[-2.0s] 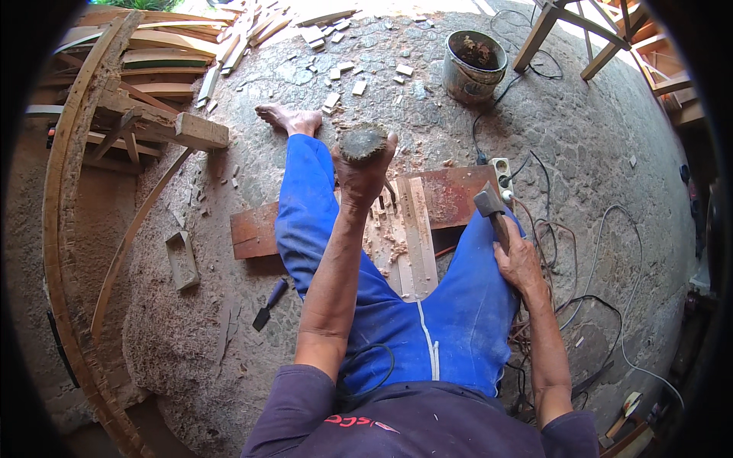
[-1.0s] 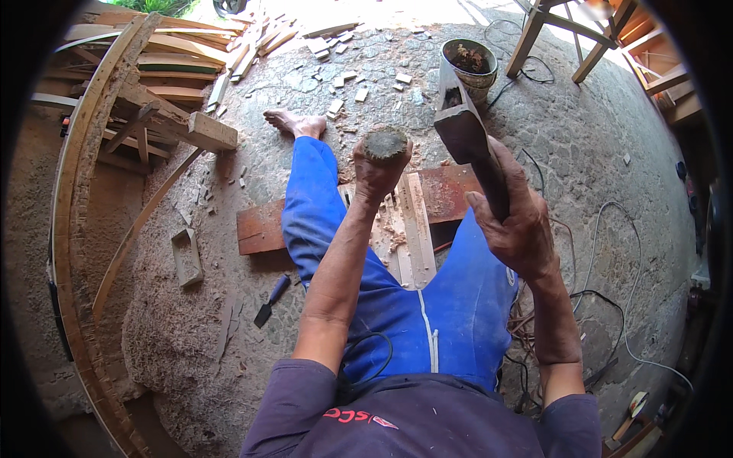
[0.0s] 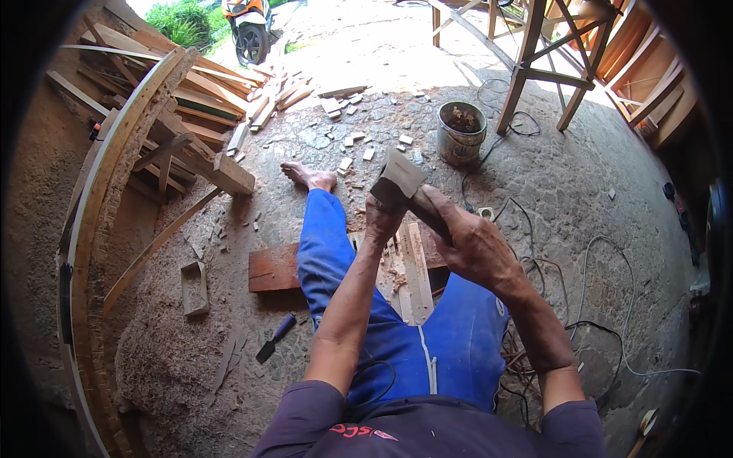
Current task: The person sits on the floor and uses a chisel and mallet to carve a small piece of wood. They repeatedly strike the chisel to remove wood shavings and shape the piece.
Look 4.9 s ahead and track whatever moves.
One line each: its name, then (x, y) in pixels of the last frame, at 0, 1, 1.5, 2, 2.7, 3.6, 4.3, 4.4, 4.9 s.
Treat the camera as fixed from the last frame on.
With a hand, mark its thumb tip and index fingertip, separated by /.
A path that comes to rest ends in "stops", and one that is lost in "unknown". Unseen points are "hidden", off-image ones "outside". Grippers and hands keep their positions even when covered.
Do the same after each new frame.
hatchet with wooden handle: (415, 195) (428, 236) (386, 163) (384, 138) (384, 150) (447, 251) (452, 207) (457, 230) (447, 239)
chisel with frayed wooden handle: (385, 204) (403, 259) (375, 189) (386, 185) (384, 186) (328, 121) (316, 182) (314, 178) (312, 338)
left hand: (410, 195)/(406, 185) (423, 238)/(414, 229) (387, 168)/(388, 168) (397, 175)/(396, 174) (392, 177)/(387, 177) (340, 95)/(332, 100) (344, 165)/(328, 161) (333, 173)/(313, 170) (314, 343)/(303, 331)
right hand: (440, 234)/(432, 185) (449, 269)/(441, 228) (424, 177)/(410, 164) (419, 151)/(403, 142) (418, 157)/(402, 151) (459, 274)/(451, 253) (443, 223)/(447, 214) (448, 242)/(451, 239) (438, 250)/(445, 252)

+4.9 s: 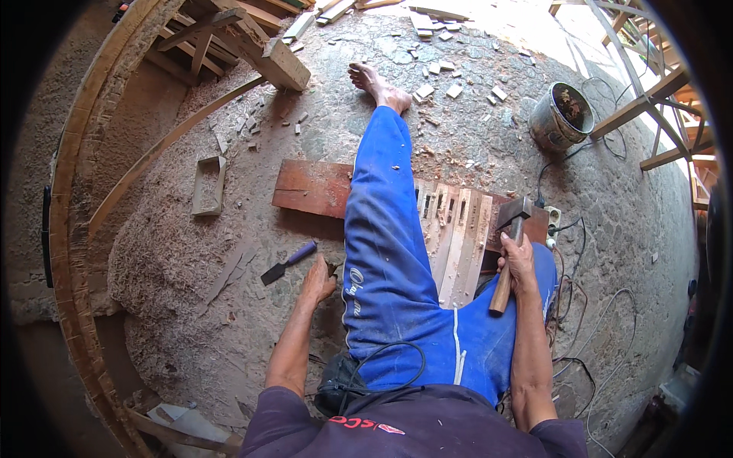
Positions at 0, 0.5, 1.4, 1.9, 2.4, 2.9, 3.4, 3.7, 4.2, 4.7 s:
hatchet with wooden handle: (517, 226) (516, 228) (515, 226) (524, 218) (502, 194) (515, 203) (507, 221) (539, 253) (534, 262) (534, 258)
chisel with frayed wooden handle: (330, 269) (305, 170) (452, 153) (492, 179) (459, 191) (465, 192) (459, 215) (475, 204) (472, 223) (455, 249)
left hand: (331, 275)/(323, 259) (335, 146)/(331, 155) (478, 150)/(468, 142) (509, 190)/(505, 181) (494, 194)/(493, 178) (489, 194)/(492, 182) (480, 217)/(475, 202) (499, 201)/(485, 204) (500, 227)/(493, 223) (476, 245)/(474, 231)
right hand: (503, 233)/(508, 238) (502, 234)/(507, 237) (500, 234)/(505, 237) (506, 232)/(512, 225) (526, 227)/(526, 189) (524, 249)/(534, 205) (518, 265)/(521, 230) (531, 287)/(545, 263) (530, 287)/(543, 266) (525, 285)/(537, 270)

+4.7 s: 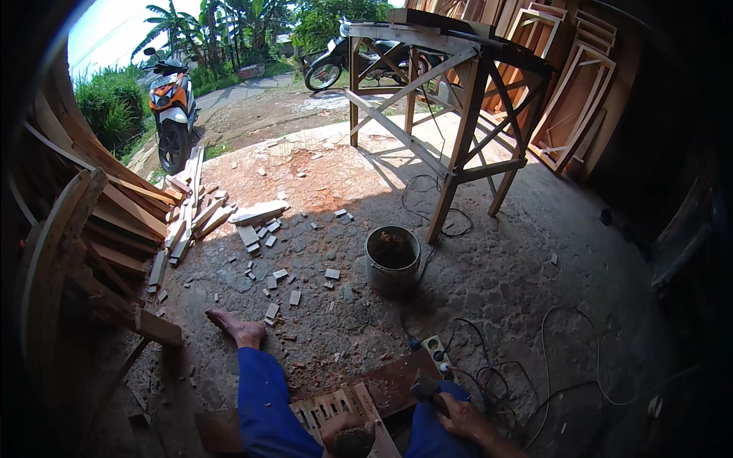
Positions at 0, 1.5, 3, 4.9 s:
hatchet with wooden handle: (433, 394) (431, 389) (365, 398) (430, 391)
chisel with frayed wooden handle: (353, 442) (315, 414) (337, 421) (189, 453)
left hand: (369, 428)/(358, 422) (342, 386)/(330, 385) (357, 390)/(350, 385) (155, 377)/(158, 391)
right hand: (440, 417)/(442, 399) (436, 410)/(436, 390) (393, 413)/(376, 390) (439, 408)/(441, 386)

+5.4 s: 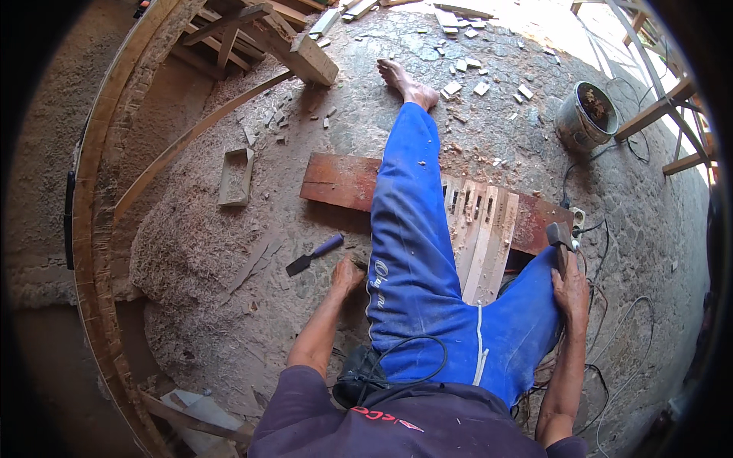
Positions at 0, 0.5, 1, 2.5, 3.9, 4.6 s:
hatchet with wooden handle: (560, 245) (558, 246) (559, 244) (558, 242) (576, 167) (566, 235)
chisel with frayed wooden handle: (357, 267) (376, 285) stops
wide chisel with blue handle: (316, 253) (324, 254) (323, 143) (549, 171) (527, 190) (535, 171)
left hand: (362, 267)/(352, 256) (334, 257)/(330, 242) (326, 126)/(315, 119) (552, 166)/(529, 177) (524, 185)/(516, 189) (534, 166)/(514, 179)
right hand: (554, 270)/(565, 250) (552, 270)/(567, 257) (550, 269)/(564, 255) (549, 268)/(564, 255) (577, 221)/(606, 191) (549, 268)/(566, 232)

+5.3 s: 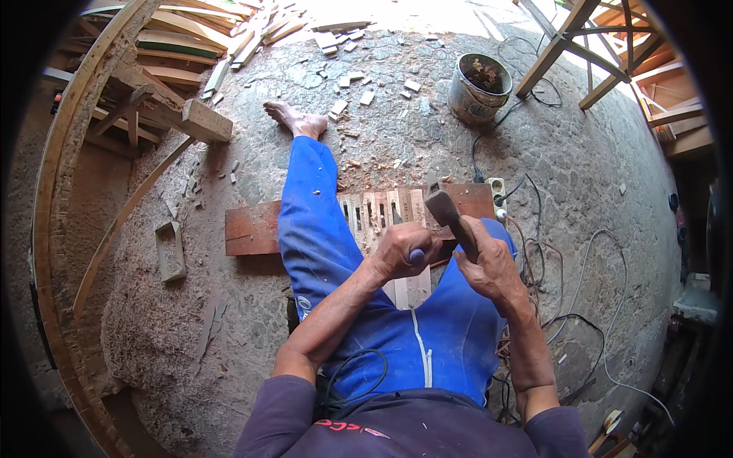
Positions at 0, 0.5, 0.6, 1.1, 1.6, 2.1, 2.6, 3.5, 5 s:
hatchet with wooden handle: (452, 221) (498, 237) (495, 237) (492, 242) (456, 202) (390, 178) (449, 178) (407, 182) (474, 211)
wide chisel with blue handle: (416, 254) (382, 163) (377, 172) (375, 173) (374, 174) (370, 176) (367, 178) hidden (377, 179)
left hand: (435, 228)/(419, 234) (411, 151)/(399, 167) (400, 153)/(394, 178) (395, 156)/(390, 179) (395, 159)/(390, 179) (400, 176)/(389, 164) (389, 166)/(385, 185) (408, 172)/(406, 166) (400, 164)/(391, 188)
right hand: (460, 251)/(462, 214) (484, 272)/(490, 246) (481, 274)/(487, 247) (477, 277)/(484, 249) (464, 241)/(467, 199) (436, 201)/(412, 166) (468, 221)/(463, 175) (442, 202)/(430, 175) (467, 247)/(473, 211)

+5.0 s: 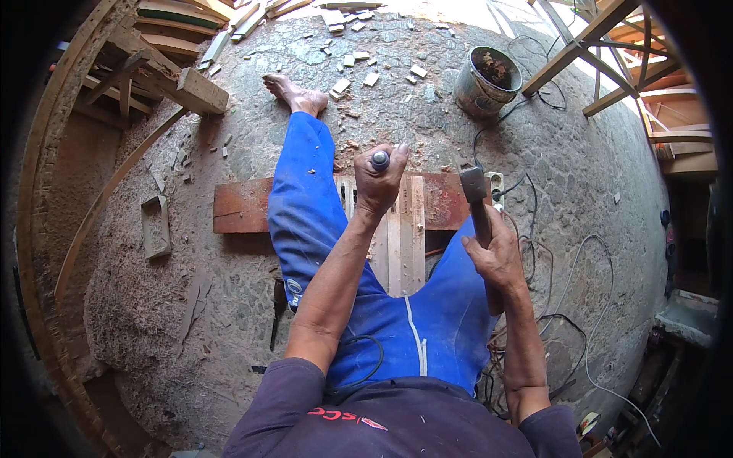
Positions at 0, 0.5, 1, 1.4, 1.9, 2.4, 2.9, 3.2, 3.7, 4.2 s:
hatchet with wooden handle: (476, 203) (462, 204) (428, 167) (461, 181) (444, 140) (578, 128) (456, 194) (476, 206) (446, 182) (414, 155)
wide chisel with blue handle: (379, 161) (383, 167) (379, 166) (375, 166) (394, 172) (398, 176) (374, 151) (375, 160) (382, 167) (392, 174)
left hand: (404, 148)/(393, 172) (404, 153)/(397, 175) (405, 162)/(404, 168) (397, 154)/(389, 174) (414, 168)/(404, 179) (417, 166)/(406, 184) (403, 150)/(393, 172) (400, 147)/(392, 170) (412, 154)/(401, 174) (417, 160)/(412, 168)
right hand: (467, 238)/(475, 203) (454, 240)/(461, 203) (454, 209)/(449, 163) (461, 216)/(466, 171) (463, 195)/(461, 138) (477, 181)/(507, 124) (453, 228)/(459, 195) (461, 247)/(469, 215) (450, 223)/(458, 182) (458, 189)/(461, 157)

